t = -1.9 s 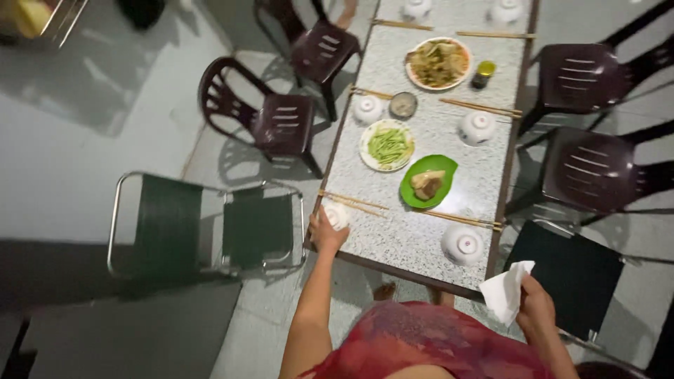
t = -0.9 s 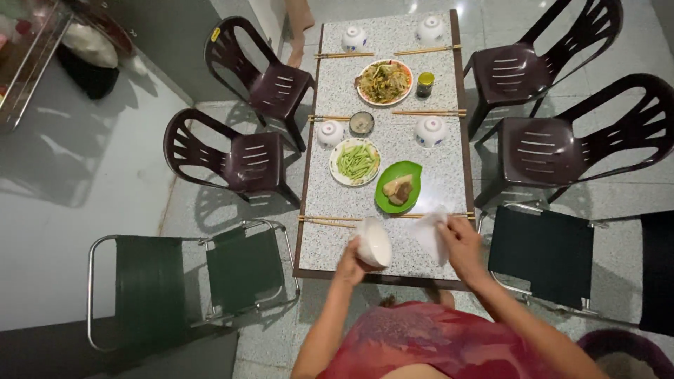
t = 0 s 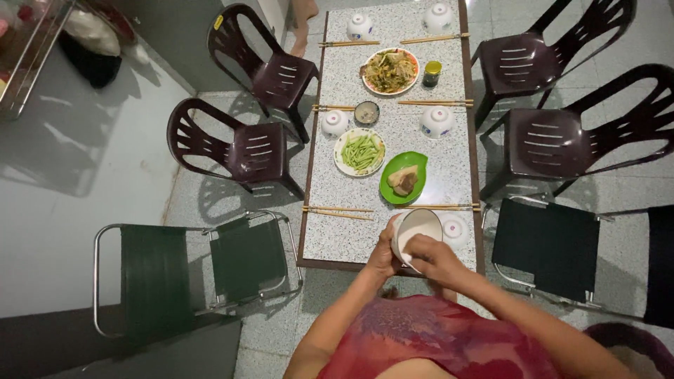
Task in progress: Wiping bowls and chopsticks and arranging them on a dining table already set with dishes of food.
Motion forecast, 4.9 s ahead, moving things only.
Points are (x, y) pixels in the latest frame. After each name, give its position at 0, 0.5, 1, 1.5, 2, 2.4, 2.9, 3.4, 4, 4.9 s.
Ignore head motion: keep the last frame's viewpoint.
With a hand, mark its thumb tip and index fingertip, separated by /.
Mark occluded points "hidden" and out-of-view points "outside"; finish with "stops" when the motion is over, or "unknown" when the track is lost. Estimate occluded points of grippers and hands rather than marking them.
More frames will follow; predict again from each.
cream-white floral bowl: (417, 236) (417, 261) (407, 262) (411, 253) (398, 238) (403, 258) (403, 225) (375, 215) (404, 236) (399, 235)
white paper napkin: (412, 256) (401, 226) (393, 226) (404, 228) (418, 235) (410, 236) (417, 222) (410, 240) (408, 216) (424, 256)
left hand: (389, 222)/(410, 211) (393, 227)/(419, 224) (386, 222)/(411, 221) (391, 226)/(412, 233) (387, 237)/(391, 218) (404, 258)/(401, 232) (402, 237)/(382, 209) (358, 220)/(366, 212) (389, 229)/(400, 227) (388, 233)/(383, 217)
right hand: (411, 263)/(409, 254) (404, 231)/(397, 224) (407, 256)/(394, 239) (408, 233)/(410, 221) (406, 233)/(402, 224) (418, 242)/(419, 235) (412, 218)/(410, 215) (410, 241)/(410, 233) (414, 238)/(411, 218) (427, 231)/(415, 228)

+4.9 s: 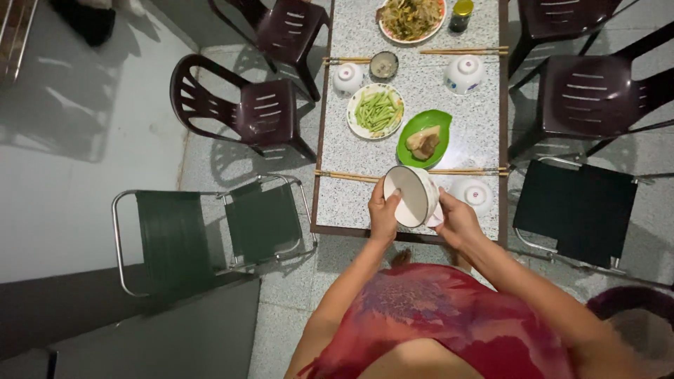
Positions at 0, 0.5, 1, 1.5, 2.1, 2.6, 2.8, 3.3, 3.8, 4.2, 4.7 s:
cream-white floral bowl: (410, 196) (409, 204) (405, 212) (398, 217) (360, 196) (355, 189) (356, 190) (347, 186) stops
white bowl with blue pattern: (472, 196) (472, 196) (472, 196) (472, 196) (472, 196) (472, 196) (472, 196) (472, 196) (469, 186) (477, 185) (491, 171)
white paper napkin: (435, 216) (441, 220) (440, 234) (438, 209) (469, 216) (497, 227) (500, 229) (500, 228) (516, 249) (509, 237) (474, 161)
left hand: (399, 192)/(394, 175) (405, 209)/(397, 189) (400, 226)/(395, 199) (375, 216)/(394, 204) (382, 214)/(360, 190) (370, 212)/(363, 184) (369, 211)/(360, 185) (422, 217)/(412, 182) (453, 219)/(460, 181) (462, 211)/(452, 176) (435, 169)/(466, 162)
right hand: (441, 190)/(428, 186) (444, 193)/(428, 201) (435, 200)/(433, 216) (424, 212)/(430, 212) (467, 213)/(468, 211) (496, 220)/(496, 218) (502, 219)/(499, 218) (515, 215)/(503, 213) (540, 240)/(523, 236) (528, 228)/(519, 227) (485, 175)/(485, 160)

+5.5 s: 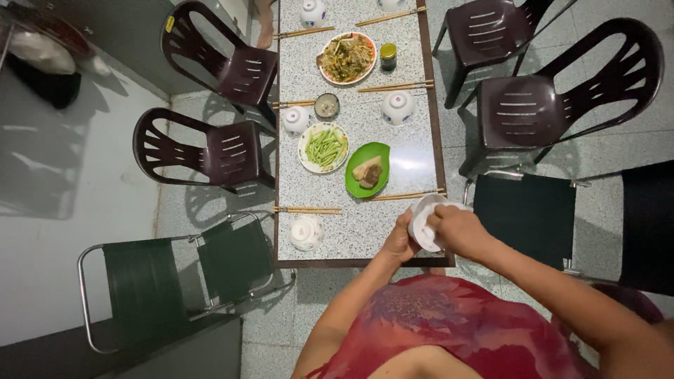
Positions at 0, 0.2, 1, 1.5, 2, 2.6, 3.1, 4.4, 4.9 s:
white bowl with blue pattern: (428, 221) (423, 222) (416, 215) (417, 214) (416, 230) (417, 233) (415, 235) (403, 209) (408, 219)
white paper napkin: (427, 226) (417, 223) (427, 211) (430, 207) (424, 213) (424, 216) (426, 205) (431, 192) (435, 190)
left hand: (407, 210)/(433, 203) (406, 208)/(432, 205) (408, 214)/(408, 194) (424, 225)/(407, 196) (422, 227)/(404, 192) (416, 236)/(408, 202) (403, 226)/(401, 209) (399, 205)/(397, 194) (399, 213)/(400, 202)
right hand: (434, 235)/(430, 227) (422, 224)/(420, 211) (427, 216)/(423, 212) (430, 219)/(427, 212) (430, 216)/(427, 206) (438, 210)/(433, 201) (426, 205)/(418, 194) (428, 192)/(410, 192) (435, 193)/(420, 197)

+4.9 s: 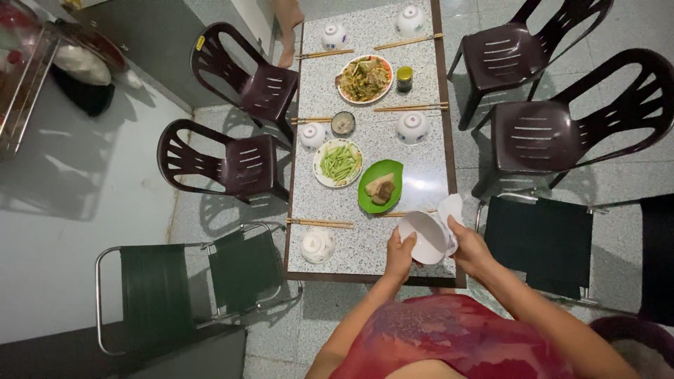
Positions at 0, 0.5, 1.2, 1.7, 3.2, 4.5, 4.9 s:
white bowl with blue pattern: (424, 237) (420, 238) (432, 241) (410, 241) (406, 248) (419, 242) (419, 242)
white paper napkin: (451, 214) (461, 222) (449, 236) (506, 247) (496, 290) (429, 291) (413, 285)
left hand: (414, 233)/(415, 222) (412, 240)/(414, 230) (406, 240)/(429, 235) (390, 249)/(405, 241) (409, 266)/(409, 235) (385, 270)/(385, 253) (382, 283)/(383, 268)
right hand: (451, 217)/(436, 219) (463, 226)/(452, 228) (448, 248)/(447, 242) (499, 249)/(500, 241) (494, 297)/(495, 288) (427, 291)/(427, 285) (413, 294)/(416, 276)

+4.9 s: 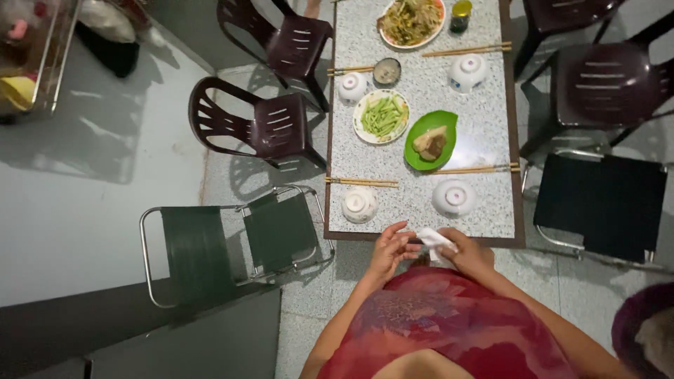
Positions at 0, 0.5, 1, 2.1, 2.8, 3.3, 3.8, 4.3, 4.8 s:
white paper napkin: (436, 241) (439, 233) (481, 243) (532, 231) (482, 167) (509, 145) (525, 119) (556, 92) (518, 132)
pair of wooden chopsticks: (473, 169) (473, 169) (473, 169) (438, 175) (516, 116) (561, 105) (545, 114) (542, 122) (506, 113)
left hand: (405, 237)/(406, 223) (432, 229)/(430, 207) (461, 197)/(463, 184) (475, 183)/(470, 182) (469, 143)/(463, 141) (484, 170)/(483, 168) (485, 182)/(492, 190) (481, 188)/(481, 186) (457, 181)/(465, 187)
right hand: (436, 250)/(440, 233) (448, 240)/(445, 232) (486, 248)/(486, 249) (536, 235)/(534, 230) (503, 156)/(484, 154) (515, 140)/(512, 133) (531, 114)/(527, 108) (564, 86)/(557, 85) (535, 117)/(526, 113)

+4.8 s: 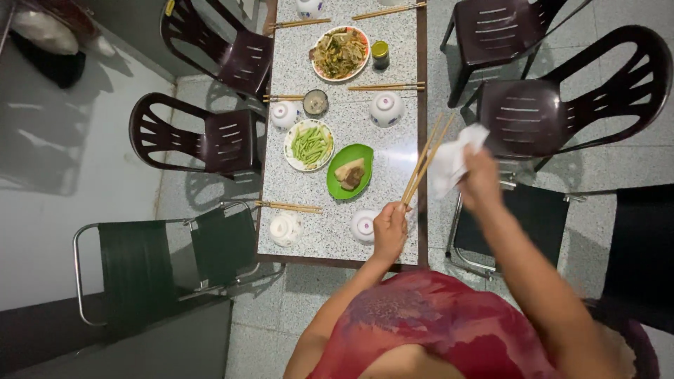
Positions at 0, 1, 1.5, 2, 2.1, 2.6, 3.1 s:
white paper napkin: (455, 159) (415, 192) (408, 223) (437, 228) (436, 226) (442, 227) (440, 231)
pair of wooden chopsticks: (427, 160) (423, 158) (377, 194) (373, 212) (377, 212) (388, 216) (383, 222)
left hand: (402, 207)/(410, 212) (414, 216)/(421, 224) (380, 197)/(387, 193) (350, 204)/(355, 211) (353, 207)/(358, 213) (368, 213)/(370, 219) (346, 218)/(347, 217)
right hand: (468, 145)/(461, 140) (415, 192)/(415, 185) (405, 223)/(397, 221) (429, 219)/(425, 222) (432, 214)/(426, 213) (440, 212)/(437, 212) (438, 216)/(434, 216)

